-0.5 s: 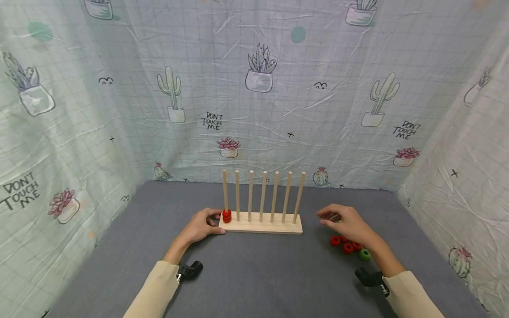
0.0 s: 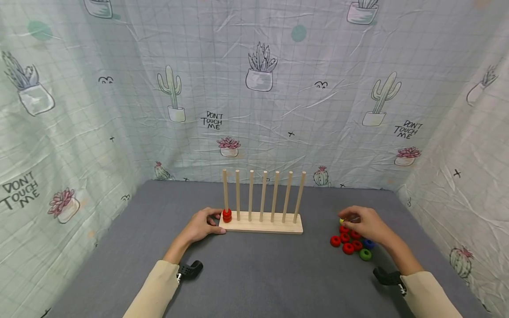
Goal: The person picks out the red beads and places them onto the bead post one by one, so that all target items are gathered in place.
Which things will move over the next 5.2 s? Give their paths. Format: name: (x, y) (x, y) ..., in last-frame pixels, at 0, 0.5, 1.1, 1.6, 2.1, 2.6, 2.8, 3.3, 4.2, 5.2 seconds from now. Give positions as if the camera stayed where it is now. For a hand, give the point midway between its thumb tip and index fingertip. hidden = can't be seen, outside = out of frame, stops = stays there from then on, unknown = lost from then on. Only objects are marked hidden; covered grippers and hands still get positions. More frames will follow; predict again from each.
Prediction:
red ring bead: (344, 230) (344, 230) (343, 229) (342, 229) (341, 228) (342, 225) (342, 223) (336, 222) (321, 219) (307, 218)
right hand: (339, 221) (344, 230) (342, 230) (342, 230) (341, 230) (341, 226) (340, 224) (334, 223) (318, 221) (306, 220)

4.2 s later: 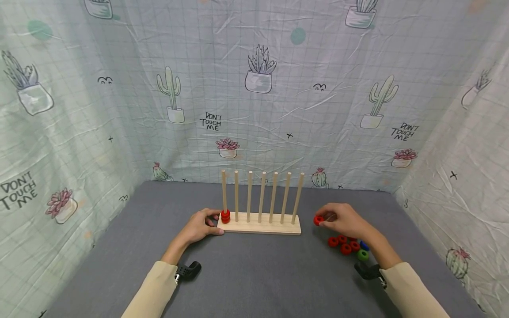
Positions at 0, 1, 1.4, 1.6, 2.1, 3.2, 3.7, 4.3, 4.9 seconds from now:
red ring bead: (319, 220) (306, 218) (302, 219) (300, 219) (295, 218) (285, 216) (281, 216) (276, 215) (271, 214)
right hand: (316, 222) (304, 221) (300, 220) (298, 220) (292, 219) (283, 217) (278, 218) (273, 217) (269, 216)

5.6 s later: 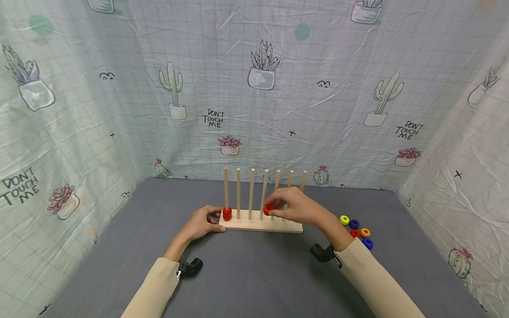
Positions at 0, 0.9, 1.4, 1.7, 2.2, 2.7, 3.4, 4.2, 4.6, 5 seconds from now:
red ring bead: (268, 209) (259, 207) (252, 204) (249, 203) (243, 198) (238, 194) (231, 184) (227, 169) (225, 164) (224, 162)
right hand: (266, 212) (255, 209) (249, 207) (247, 206) (241, 201) (235, 197) (229, 186) (225, 170) (222, 166) (222, 164)

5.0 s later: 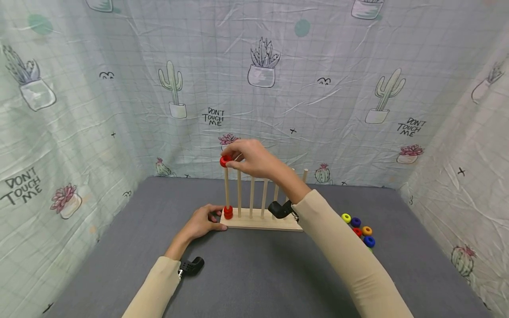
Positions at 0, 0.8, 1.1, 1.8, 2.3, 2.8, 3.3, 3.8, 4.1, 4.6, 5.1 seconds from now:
red ring bead: (225, 161) (224, 162) (225, 162) (226, 164) (226, 164) (226, 165) (226, 165) (227, 206) stops
right hand: (223, 162) (221, 163) (221, 163) (223, 164) (223, 165) (223, 165) (223, 165) (223, 164) (225, 164) (236, 174) (250, 188)

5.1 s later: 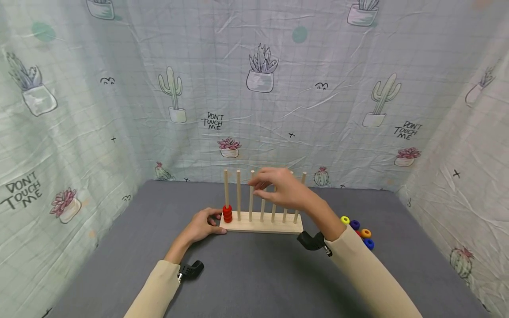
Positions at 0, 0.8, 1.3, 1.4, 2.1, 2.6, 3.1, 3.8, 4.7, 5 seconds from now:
right hand: (249, 191) (261, 216) (270, 225) (272, 225) (293, 229) (312, 227) (327, 231) (331, 241) (329, 241) (329, 237)

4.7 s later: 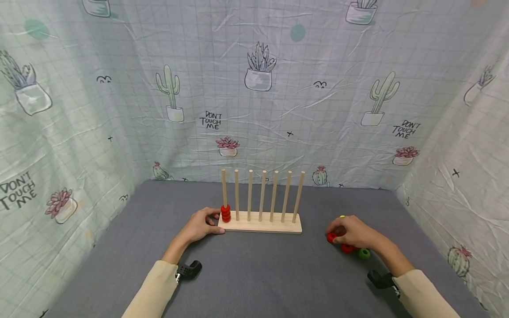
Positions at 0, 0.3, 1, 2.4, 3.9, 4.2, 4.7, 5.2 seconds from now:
red ring bead: (332, 238) (330, 234) (329, 227) (314, 219) (286, 211) (284, 209) (281, 207) (275, 202)
right hand: (328, 240) (328, 236) (326, 229) (310, 222) (283, 213) (280, 211) (277, 210) (272, 205)

